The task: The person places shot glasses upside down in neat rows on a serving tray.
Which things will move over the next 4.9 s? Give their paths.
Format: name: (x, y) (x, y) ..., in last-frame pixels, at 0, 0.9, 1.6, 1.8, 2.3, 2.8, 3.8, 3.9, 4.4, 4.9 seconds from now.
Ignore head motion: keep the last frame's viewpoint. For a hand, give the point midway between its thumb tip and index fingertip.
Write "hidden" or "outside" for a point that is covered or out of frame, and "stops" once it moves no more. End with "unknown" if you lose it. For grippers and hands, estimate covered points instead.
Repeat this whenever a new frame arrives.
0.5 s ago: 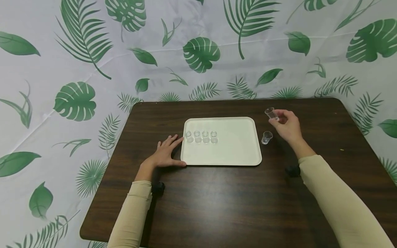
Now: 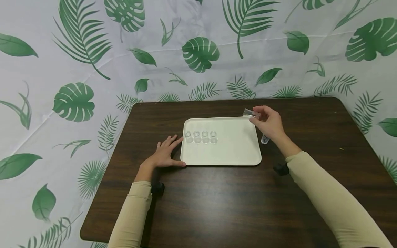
clear shot glass: (250, 114) (232, 133) (224, 136) stops
right hand: (254, 115) (231, 131) (225, 133) (225, 133) (223, 133) (230, 128) (272, 118) (277, 121) (269, 136) (266, 138)

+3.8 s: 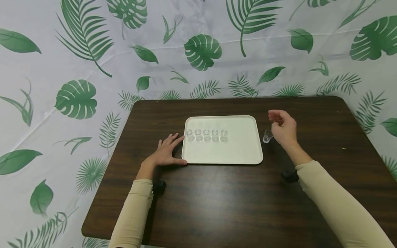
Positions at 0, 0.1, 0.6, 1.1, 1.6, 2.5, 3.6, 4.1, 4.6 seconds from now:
clear shot glass: (267, 136) (267, 136) (268, 136) (268, 136) (268, 135) (271, 126) (243, 133) (237, 134) (233, 136)
right hand: (274, 117) (279, 120) (271, 135) (268, 137) (268, 137) (271, 127) (241, 132) (235, 133) (234, 134)

